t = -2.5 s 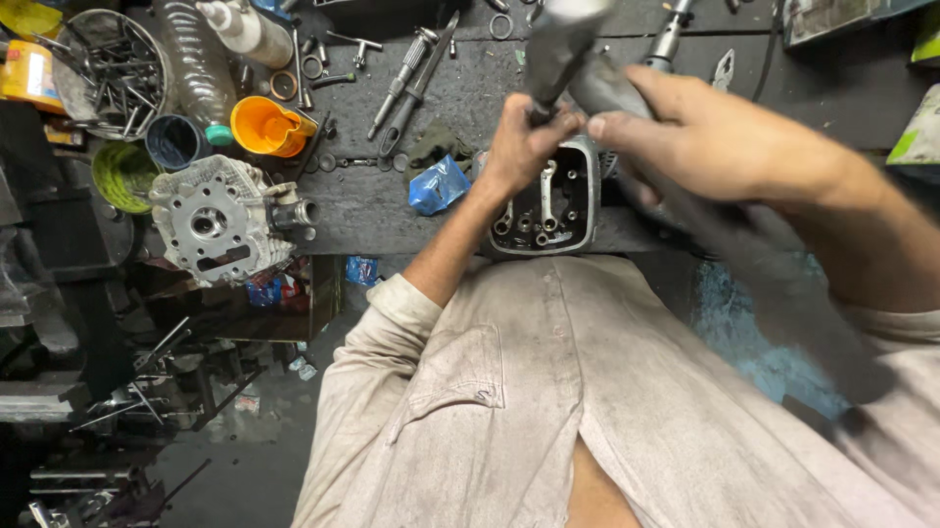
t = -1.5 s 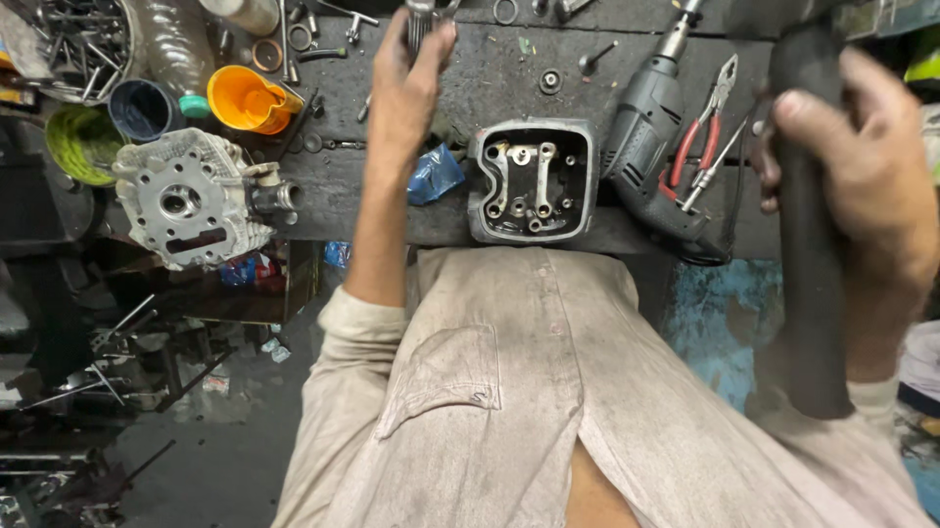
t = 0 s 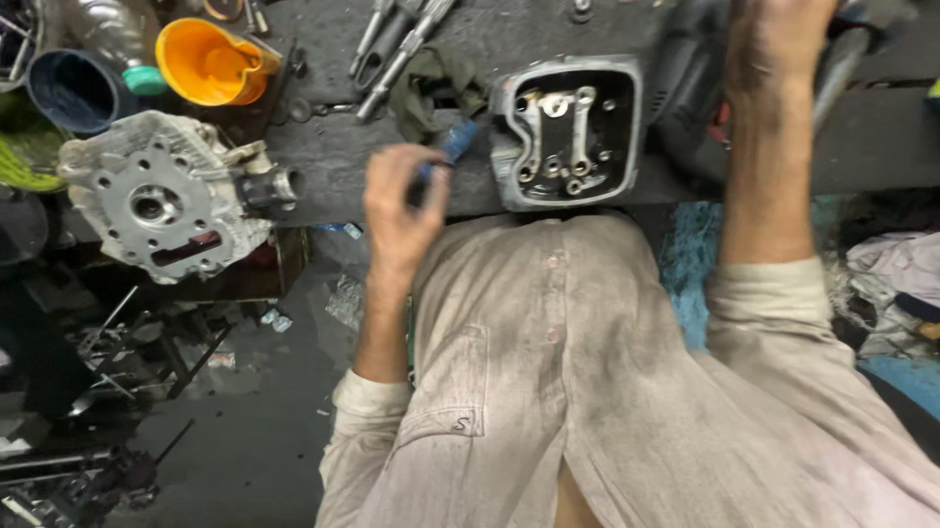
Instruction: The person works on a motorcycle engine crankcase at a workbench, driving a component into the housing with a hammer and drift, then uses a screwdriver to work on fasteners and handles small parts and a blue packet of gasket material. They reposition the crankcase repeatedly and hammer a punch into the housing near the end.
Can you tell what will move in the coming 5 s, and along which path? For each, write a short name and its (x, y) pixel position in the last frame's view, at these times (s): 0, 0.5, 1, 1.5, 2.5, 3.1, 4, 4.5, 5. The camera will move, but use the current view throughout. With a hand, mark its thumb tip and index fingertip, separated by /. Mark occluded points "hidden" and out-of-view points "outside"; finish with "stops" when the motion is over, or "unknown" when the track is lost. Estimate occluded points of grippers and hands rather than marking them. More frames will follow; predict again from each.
aluminium engine housing with dark interior: (566, 135) (572, 136) (573, 128) (566, 131) (553, 129) (551, 135) (565, 129) (622, 141) (554, 175)
thin screwdriver-like steel rod: hidden hidden hidden (585, 45) (575, 92) (579, 86) (801, 49) outside (615, 173)
left hand: (437, 171)/(434, 162) (532, 214)/(518, 139) (545, 196)/(521, 114) (537, 200)/(517, 121) (532, 210)/(519, 135) (534, 219)/(522, 143) (590, 68)/(572, 49) (645, 168)/(661, 117) (550, 281)/(564, 272)

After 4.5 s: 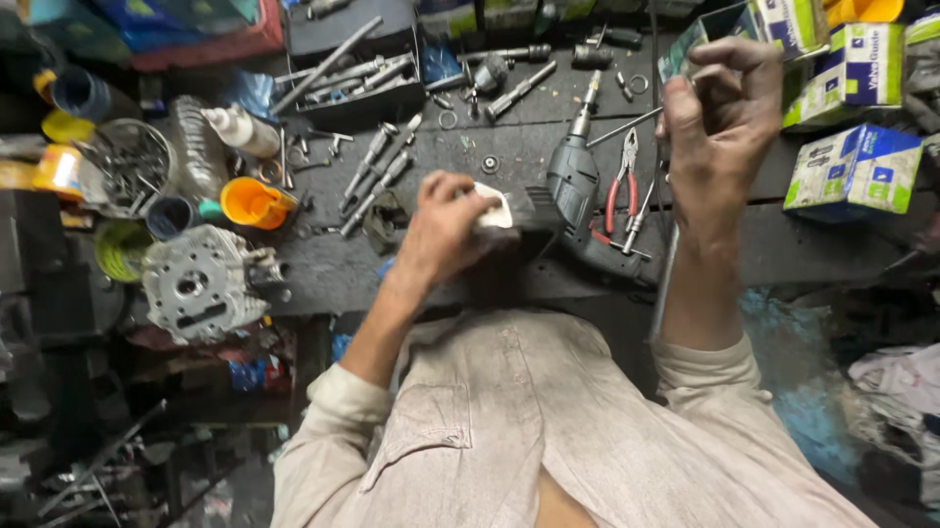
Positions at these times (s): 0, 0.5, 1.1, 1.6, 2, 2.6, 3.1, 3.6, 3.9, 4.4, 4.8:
aluminium engine housing with dark interior: (507, 235) (485, 273) (486, 290) (483, 297) (489, 300) (489, 296) (488, 295) (487, 294) (487, 289) stops
thin screwdriver-like steel rod: (624, 126) (497, 252) (481, 296) (477, 315) hidden hidden hidden hidden hidden hidden hidden
left hand: (500, 240)/(494, 204) (473, 348)/(481, 337) (459, 345)/(447, 341) (475, 335)/(469, 327) (474, 337)/(469, 320) (473, 334)/(464, 317) (472, 331)/(466, 316) (471, 330)/(467, 313) (473, 327)/(464, 313) (471, 325)/(463, 309) (469, 316)/(460, 303)
right hand: (676, 74)/(702, 61) (505, 230)/(519, 222) (485, 288)/(495, 279) (476, 324)/(480, 314) (485, 339)/(477, 319) (489, 341)/(479, 316) (487, 343)/(479, 318) (482, 341)/(478, 329) (481, 327)/(479, 316) (480, 324)/(478, 312) (474, 320)/(463, 288)

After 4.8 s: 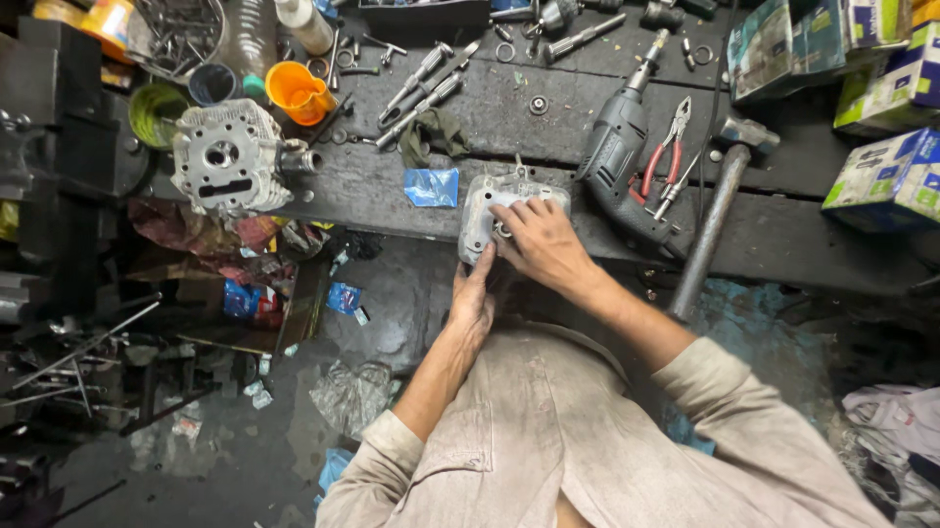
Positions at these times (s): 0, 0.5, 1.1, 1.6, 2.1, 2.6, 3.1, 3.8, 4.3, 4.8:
steel-headed hammer: (720, 205) (720, 205) (720, 205) (720, 205) (720, 205) (720, 205) (719, 192) (729, 166) (737, 111) (642, 169)
knurled steel punch: (416, 81) (416, 81) (416, 81) (416, 81) (431, 57) (433, 15) (496, 204) (512, 206) (516, 212) (514, 218)
left hand: (489, 248)/(479, 241) (483, 259)/(447, 237) (516, 236)/(457, 183) (477, 230)/(458, 188) (433, 68)/(419, 57) (431, 37)/(436, 29) (499, 214)/(506, 195) (513, 213)/(520, 209) (500, 224)/(508, 221) (499, 230)/(507, 225)
right hand: (498, 244)/(494, 207) (834, 4)/(836, 8) (692, 105)/(689, 97) (682, 96)/(687, 89) (700, 119)/(716, 99) (712, 204)/(731, 189) (699, 205)/(740, 188) (742, 168)/(722, 182) (733, 185)/(745, 182) (617, 198)/(604, 172)

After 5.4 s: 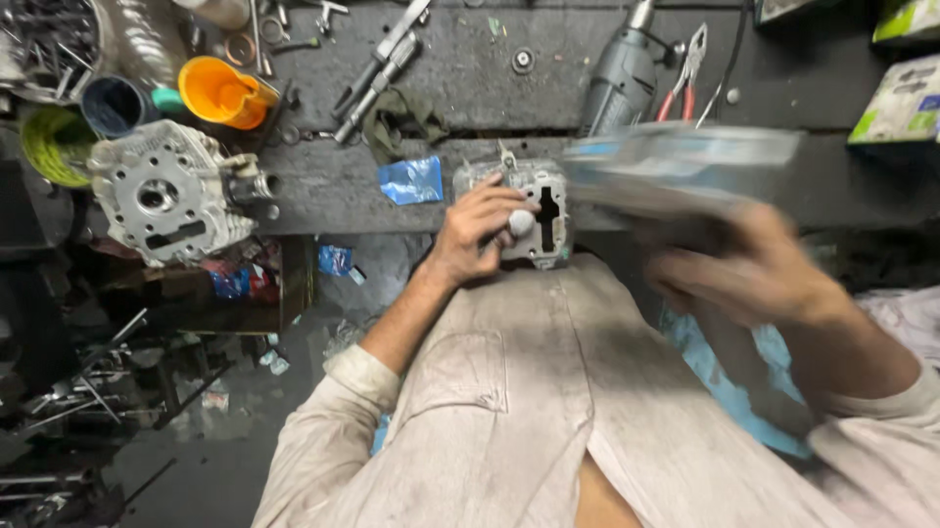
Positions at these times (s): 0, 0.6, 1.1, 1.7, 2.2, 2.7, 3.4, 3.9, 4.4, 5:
steel-headed hammer: (705, 257) (744, 258) (665, 285) (655, 279) (663, 272) (796, 261) (637, 287) (643, 291) (638, 292) (643, 305)
left hand: (496, 236)/(521, 217) (503, 232)/(527, 219) (503, 236)/(519, 220) (513, 237)/(521, 220) (505, 233)/(515, 224) (515, 232)/(521, 216) (510, 235)/(520, 220) (512, 240)/(521, 222) (502, 234)/(521, 219) (511, 238)/(519, 211)
right hand: (663, 264)/(644, 231) (690, 277)/(674, 251) (608, 267)/(596, 246) (594, 256)/(593, 252) (598, 256)/(593, 231) (698, 267)/(680, 236) (598, 282)/(593, 232) (594, 273)/(590, 235) (590, 286)/(578, 244) (586, 275)/(574, 238)

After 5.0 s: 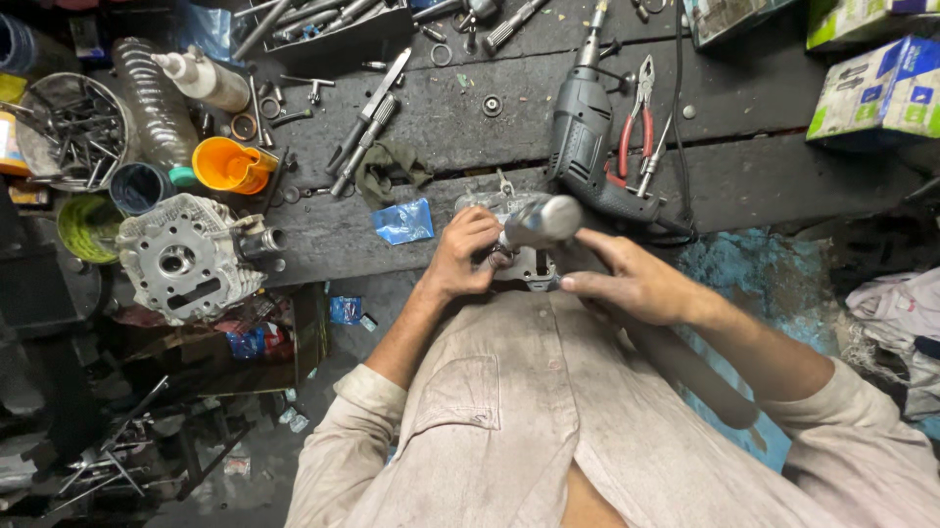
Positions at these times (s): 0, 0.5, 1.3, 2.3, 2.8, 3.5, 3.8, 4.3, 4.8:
steel-headed hammer: (624, 308) (627, 296) (623, 299) (632, 238) (628, 275) (700, 200) (674, 162) (684, 165) (684, 165)
knurled steel punch: (504, 243) (507, 243) (503, 232) (507, 235) (507, 235) (507, 235) (507, 235) (502, 233) (636, 90)
small metal valve guide: hidden hidden hidden hidden hidden (414, 254) (465, 241) (425, 227) (400, 230)
left hand: (498, 262)/(501, 237) (504, 260)/(503, 240) (490, 265)/(488, 224) (502, 275)/(515, 270) (496, 265)/(512, 269) (413, 260)/(418, 255) (454, 245)/(471, 240) (415, 235)/(429, 232) (392, 242)/(411, 239)
right hand: (564, 285)/(551, 254) (583, 284)/(566, 253) (572, 276)/(552, 245) (586, 218)/(576, 213) (560, 254)/(542, 225) (667, 169)/(696, 134) (647, 157)/(673, 119) (518, 239)/(500, 214) (640, 108)/(652, 65)

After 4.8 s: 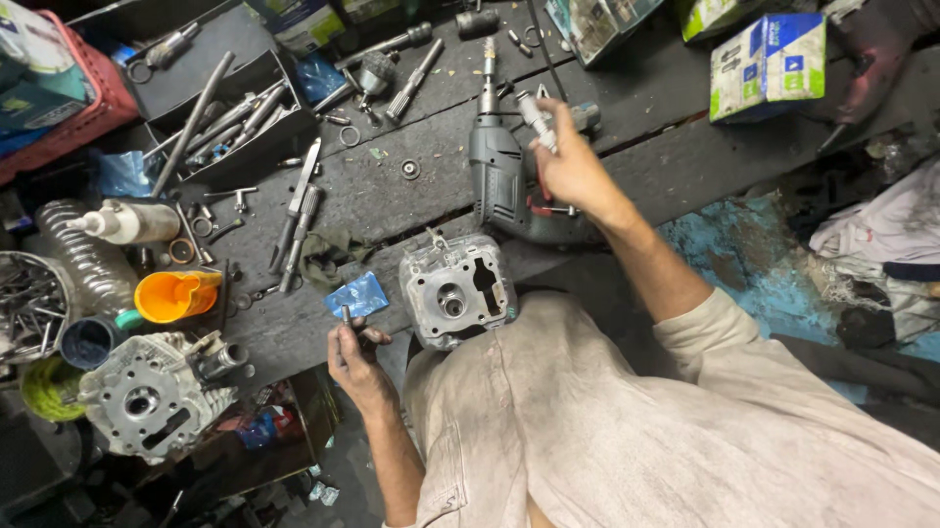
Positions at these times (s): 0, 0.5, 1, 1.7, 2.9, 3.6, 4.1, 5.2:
aluminium engine housing with dark interior: (457, 290) (457, 290) (456, 286) (427, 259) (395, 281) (412, 268) stops
knurled steel punch: (538, 122) (580, 68) (594, 84) stops
small metal valve guide: (347, 315) (373, 300) hidden hidden hidden hidden hidden hidden
left hand: (341, 330)/(361, 320) (377, 297)/(396, 292) (384, 303)/(396, 299) (432, 247)/(430, 231) (313, 309)/(298, 302) (350, 258)/(375, 263) (236, 354)/(241, 343) outside
right hand: (539, 145)/(537, 105) (602, 112)/(597, 99) (496, 273)/(482, 217) (498, 265)/(481, 232) outside (429, 236)/(399, 222) (444, 241)/(431, 232) (444, 262)/(438, 237)

